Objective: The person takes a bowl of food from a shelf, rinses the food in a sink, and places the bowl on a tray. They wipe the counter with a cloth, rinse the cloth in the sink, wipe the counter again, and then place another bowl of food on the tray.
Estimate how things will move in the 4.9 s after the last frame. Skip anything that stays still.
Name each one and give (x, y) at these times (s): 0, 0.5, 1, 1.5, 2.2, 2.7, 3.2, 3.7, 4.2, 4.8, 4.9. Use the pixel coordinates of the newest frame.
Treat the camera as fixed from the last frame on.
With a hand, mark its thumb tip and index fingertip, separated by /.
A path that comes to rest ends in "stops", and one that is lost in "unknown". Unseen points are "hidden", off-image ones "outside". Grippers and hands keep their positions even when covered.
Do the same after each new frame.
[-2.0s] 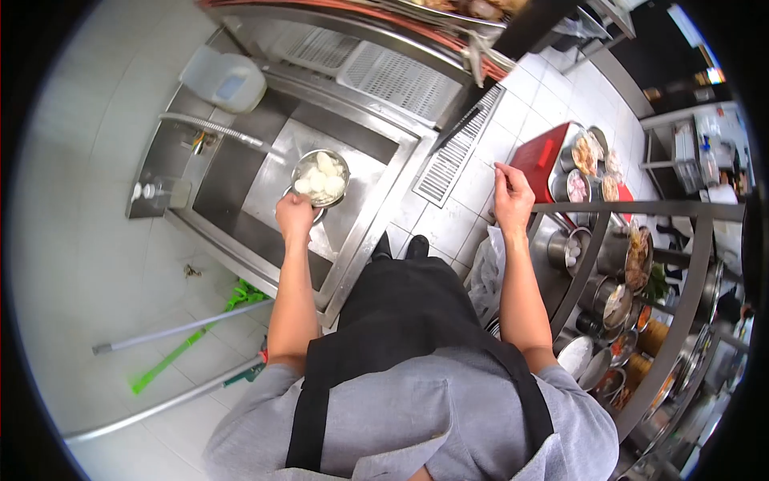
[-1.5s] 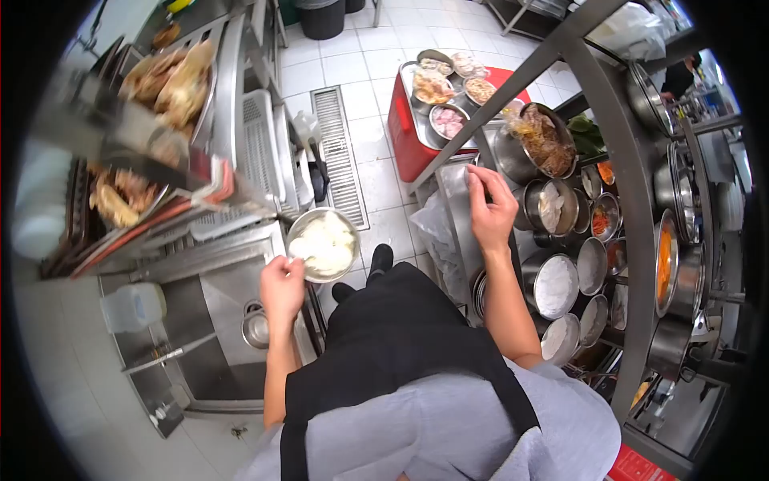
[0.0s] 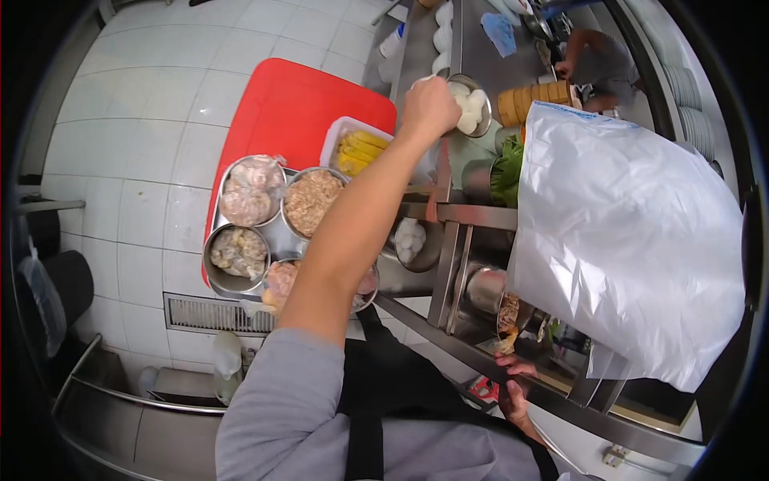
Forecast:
steel bowl of white food pieces: (466, 107) (502, 127) hidden hidden hidden hidden hidden hidden hidden hidden hidden
empty small steel bowl: hidden hidden hidden hidden (426, 432) (413, 418) (420, 437) (419, 450) (422, 466) (436, 435) (439, 436)
left hand: (449, 96)/(439, 96) (490, 106)/(485, 102) (360, 138)/(374, 145) (355, 401)/(362, 386) (431, 432)/(429, 427) (408, 414)/(408, 412) (421, 445)/(415, 450) (440, 452)/(432, 456) (426, 466)/(421, 466) (453, 440)/(448, 450) (457, 440)/(451, 452)
right hand: (510, 381)/(511, 368) (502, 379)/(508, 366) (498, 385)/(502, 369) (493, 394)/(493, 377) (503, 411)/(512, 401) outside (451, 471)/(445, 471) (426, 456)/(423, 453) (436, 476)/(431, 477) outside (438, 480)/outside

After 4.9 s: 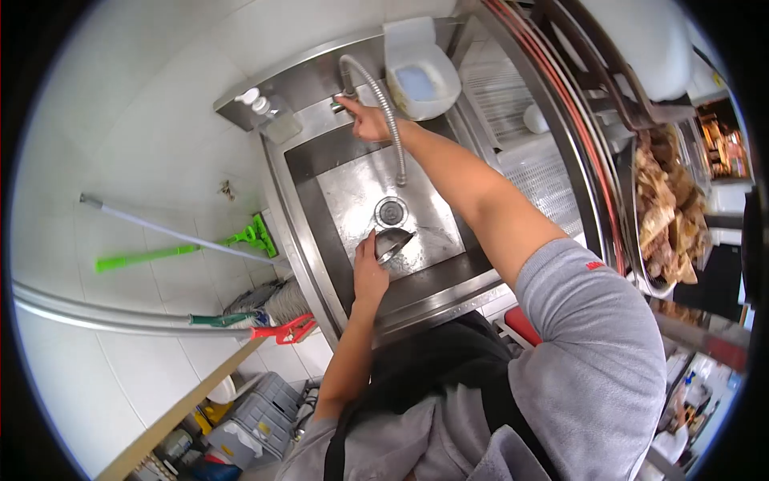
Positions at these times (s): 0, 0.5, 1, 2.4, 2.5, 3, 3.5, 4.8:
empty small steel bowl: (390, 244) (410, 221) (622, 445) outside outside hidden hidden hidden
left hand: (378, 260)/(372, 227) (403, 237)/(402, 218) (640, 466)/(632, 458) (535, 307)/(532, 300) (550, 304)/(547, 295) (594, 257)/(596, 247) (664, 261)/(667, 265) (656, 326)/(654, 327)
right hand: (356, 131)/(340, 98) (512, 276)/(510, 261) (519, 405)/(522, 398) (551, 426)/(553, 423) (562, 418)/(564, 415) (629, 354)/(628, 353) (643, 343)/(640, 347) (642, 402)/(636, 406)

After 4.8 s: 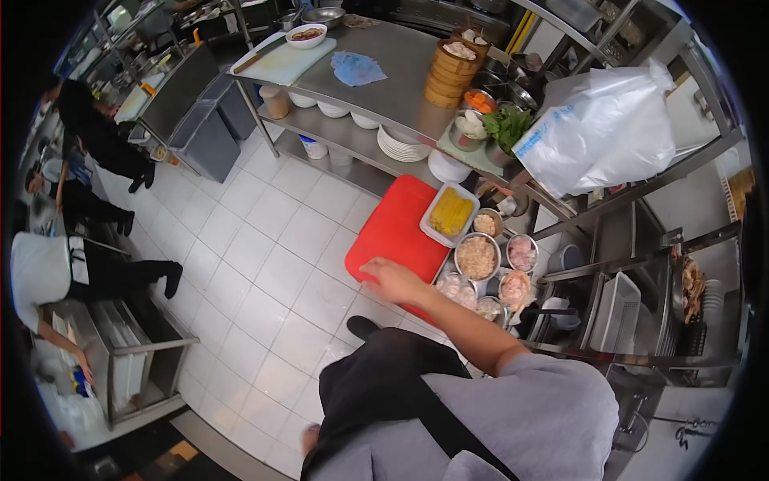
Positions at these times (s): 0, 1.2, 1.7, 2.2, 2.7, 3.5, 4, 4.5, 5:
blue cleaning cloth: (357, 69) (351, 65) (414, 41) (346, 72) (413, 73) (415, 42) (287, 138) (358, 94) (368, 106)
left hand: (317, 419)/(314, 417) (246, 93)/(250, 94) (273, 59)/(271, 61) (280, 59)/(280, 53) (281, 61)/(281, 53) (283, 61)/(283, 55) (272, 65)/(273, 64) (293, 64)/(296, 60) (292, 63)/(294, 57)
right hand: (366, 281)/(364, 266) (334, 60)/(340, 48) (401, 33)/(406, 32) (329, 65)/(329, 58) (396, 54)/(410, 52) (405, 35)/(408, 35) (286, 126)/(274, 122) (350, 87)/(358, 81) (356, 94)/(364, 86)

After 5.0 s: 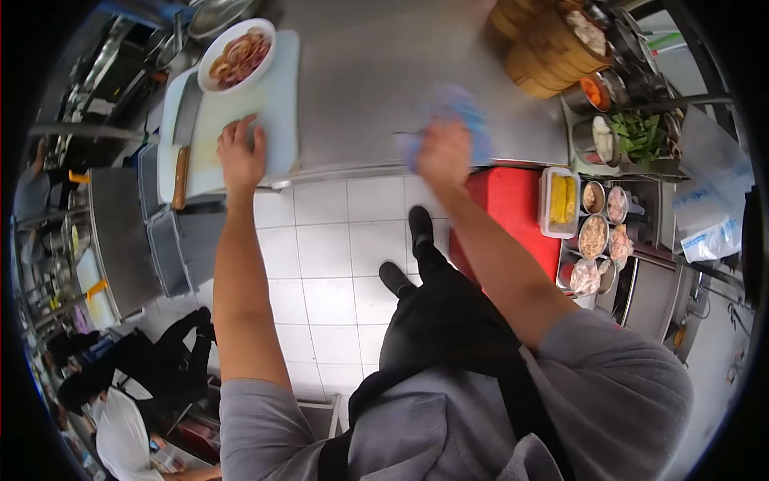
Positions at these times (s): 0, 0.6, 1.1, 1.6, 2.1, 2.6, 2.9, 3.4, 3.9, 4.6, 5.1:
blue cleaning cloth: (448, 132) (369, 258) (504, 165) (351, 152) (361, 159) (316, 169) (265, 150) (252, 175) (450, 174) (433, 153) (412, 157)
round plastic container with beige lid: hidden hidden hidden (276, 197) (261, 186) (251, 178) (269, 248) (244, 221) (251, 173) (248, 167) (247, 163)
left hand: (259, 127)/(253, 113) (256, 125)/(253, 113) (248, 122)/(245, 110) (222, 193)/(210, 183) (252, 165)/(218, 162) (244, 206)/(223, 199) (254, 263)/(238, 252) (245, 234)/(225, 229) (243, 162)/(217, 162) (327, 180)/(300, 167) (335, 164)/(324, 156)
right hand: (433, 131)/(436, 109) (362, 262)/(354, 244) (482, 159)/(490, 154) (334, 159)/(328, 146) (340, 155)/(348, 143) (289, 155)/(280, 147) (244, 140)/(251, 130) (259, 189)/(243, 181) (446, 180)/(448, 165) (419, 157)/(428, 149) (402, 165)/(401, 157)

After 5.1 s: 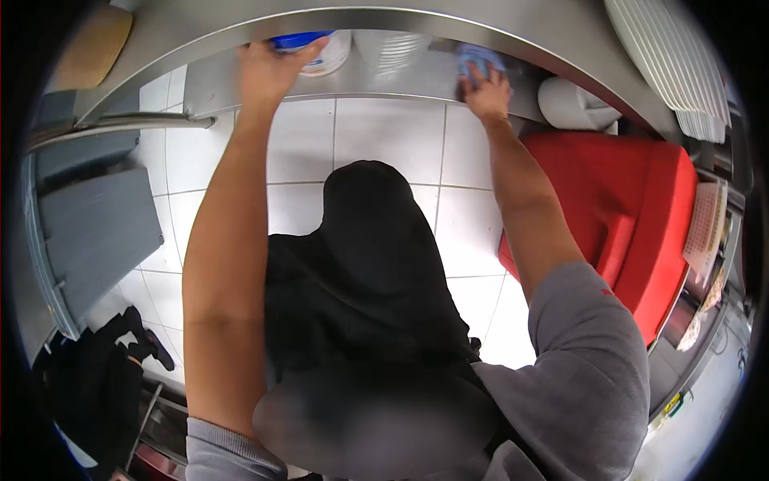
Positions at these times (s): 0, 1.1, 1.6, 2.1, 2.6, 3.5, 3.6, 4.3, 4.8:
blue cleaning cloth: (479, 67) hidden hidden (489, 100) (573, 322) (652, 476) (664, 469) (690, 420) (677, 400)
white tub with blue lid: (312, 49) (356, 34) (356, 34) (356, 34) (356, 34) (356, 34) (356, 34) hidden hidden

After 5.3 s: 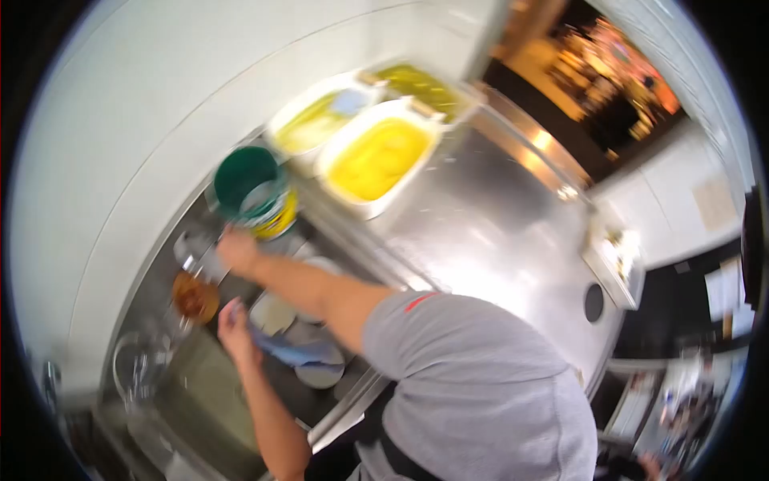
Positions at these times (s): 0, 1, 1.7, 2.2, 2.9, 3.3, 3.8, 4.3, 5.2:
blue cleaning cloth: (286, 348) (281, 330) (277, 321) (260, 278) (253, 319) (262, 313) (265, 296) (255, 305) (270, 299)
left hand: (240, 303)/(238, 296) (242, 299)/(251, 297) (238, 298)/(246, 294) (242, 293)/(248, 285) (226, 310)/(234, 306) (220, 309)/(222, 298) (237, 289)/(247, 286) (234, 311)/(238, 305) (249, 297)/(242, 291)
right hand: (228, 249)/(228, 235) (230, 299)/(238, 301) (225, 280)/(242, 285) (226, 305)/(238, 307) (254, 314)/(255, 305) (256, 293)/(257, 290) (229, 293)/(236, 294) (234, 272)/(236, 283) (243, 308)/(238, 298)

